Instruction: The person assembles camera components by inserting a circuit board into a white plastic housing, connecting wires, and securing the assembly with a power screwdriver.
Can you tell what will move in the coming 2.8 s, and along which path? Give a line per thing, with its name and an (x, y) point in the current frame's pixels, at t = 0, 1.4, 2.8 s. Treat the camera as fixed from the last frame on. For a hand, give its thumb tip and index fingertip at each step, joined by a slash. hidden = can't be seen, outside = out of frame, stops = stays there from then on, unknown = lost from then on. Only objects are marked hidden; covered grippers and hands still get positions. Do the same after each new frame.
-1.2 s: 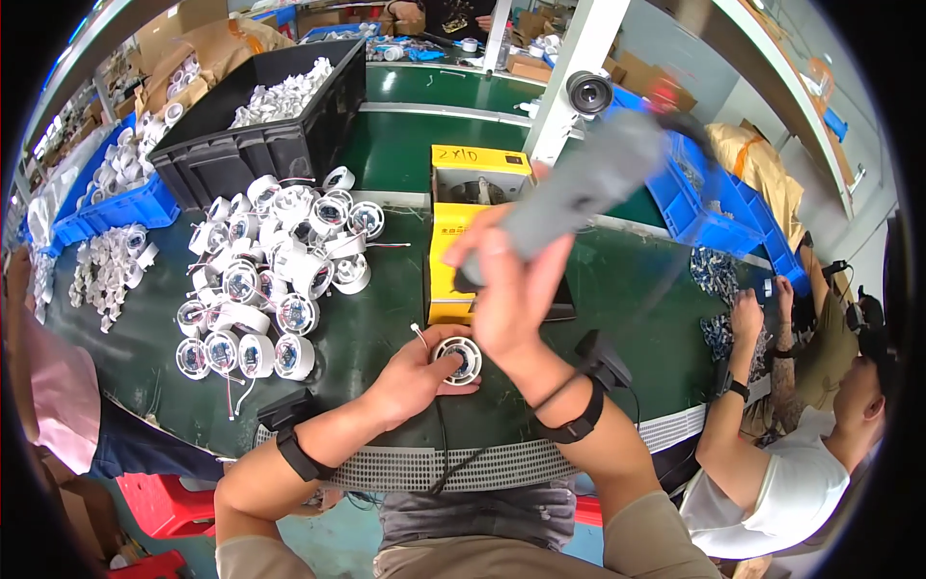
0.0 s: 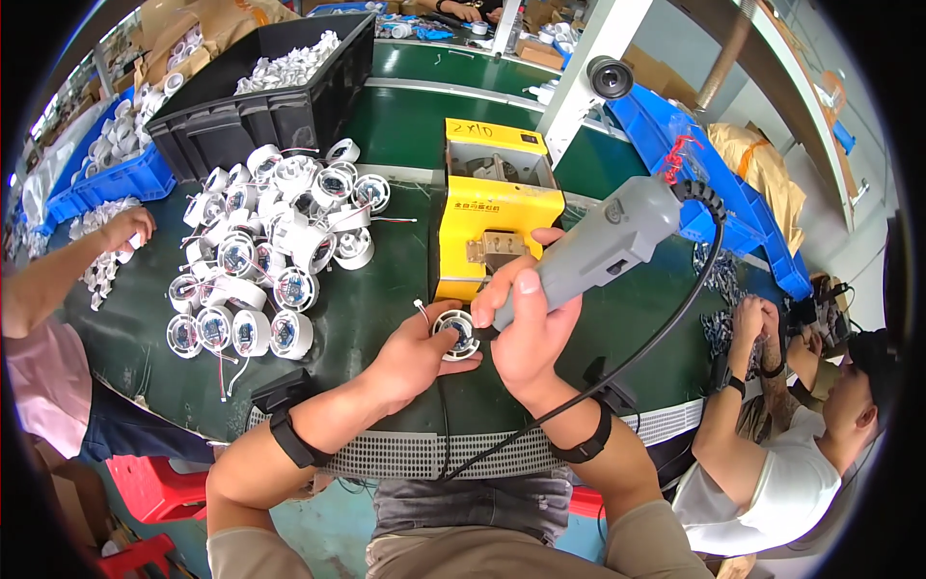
grey power screwdriver: (590, 249) (449, 228) (449, 228)
white round camera housing: hidden (644, 253) (472, 361)
left hand: (456, 330)/(464, 311) (346, 316)/(347, 310) (467, 362)/(485, 329)
right hand: (527, 269)/(536, 231) (622, 253)/(648, 242) (509, 355)/(495, 348)

